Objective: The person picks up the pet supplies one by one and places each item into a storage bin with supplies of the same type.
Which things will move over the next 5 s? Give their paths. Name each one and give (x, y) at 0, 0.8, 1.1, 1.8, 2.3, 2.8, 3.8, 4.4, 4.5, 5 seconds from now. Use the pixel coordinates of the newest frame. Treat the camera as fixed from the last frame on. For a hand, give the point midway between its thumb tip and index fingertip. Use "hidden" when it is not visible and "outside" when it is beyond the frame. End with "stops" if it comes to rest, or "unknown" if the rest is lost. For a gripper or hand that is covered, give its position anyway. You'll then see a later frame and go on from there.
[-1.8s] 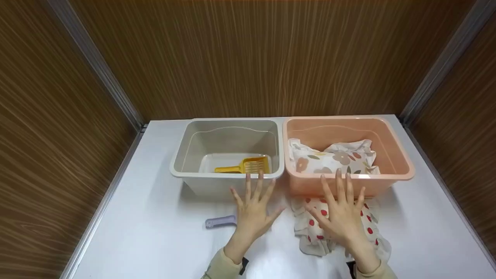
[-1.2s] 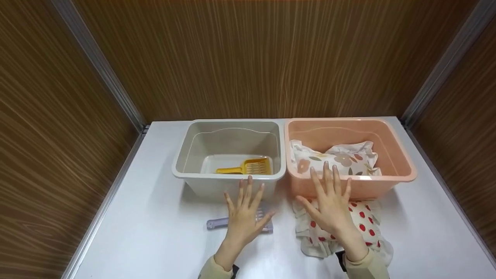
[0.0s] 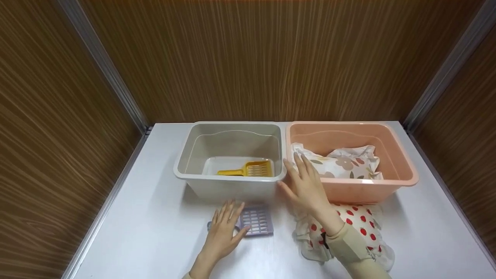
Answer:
purple litter scoop: (246, 222) (246, 222) (246, 222) (247, 220) (246, 221) (246, 221) (246, 215) (246, 208) stops
left hand: (251, 213) (239, 218) (237, 222) (233, 224) (230, 226) (228, 225) (227, 220) stops

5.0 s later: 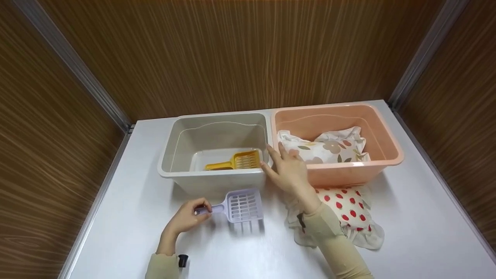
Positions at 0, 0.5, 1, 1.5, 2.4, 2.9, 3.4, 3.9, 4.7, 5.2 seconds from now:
purple litter scoop: (232, 208) (231, 207) (231, 206) (230, 205) (228, 203) (225, 200) (223, 197) (221, 195) (218, 190) (217, 187)
left hand: (215, 212) (213, 211) (214, 210) (211, 210) (208, 208) (206, 206) (204, 203) (202, 200) (199, 196) (199, 193)

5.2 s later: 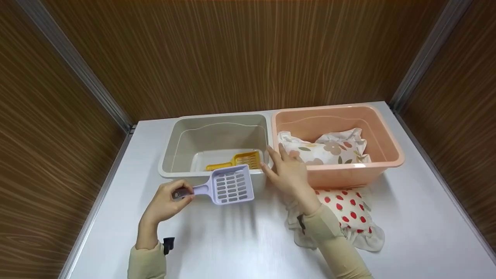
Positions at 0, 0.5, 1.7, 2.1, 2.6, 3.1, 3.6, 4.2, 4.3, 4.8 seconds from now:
purple litter scoop: (217, 188) (216, 183) (215, 175) (216, 174) (215, 170) (214, 166) (213, 163) (213, 159) (213, 159) (209, 156)
left hand: (199, 193) (197, 190) (197, 181) (198, 179) (198, 175) (196, 171) (196, 167) (195, 164) stops

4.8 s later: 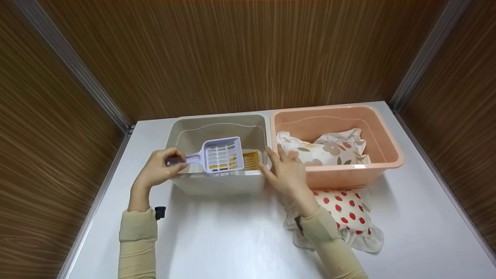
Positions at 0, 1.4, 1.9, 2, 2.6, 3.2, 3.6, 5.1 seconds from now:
purple litter scoop: (207, 157) (208, 147) (209, 144) (210, 143) (215, 137) (218, 134) (218, 134) (224, 126)
left hand: (191, 161) (191, 150) (192, 146) (193, 146) (197, 139) (201, 135) (200, 135) (208, 125)

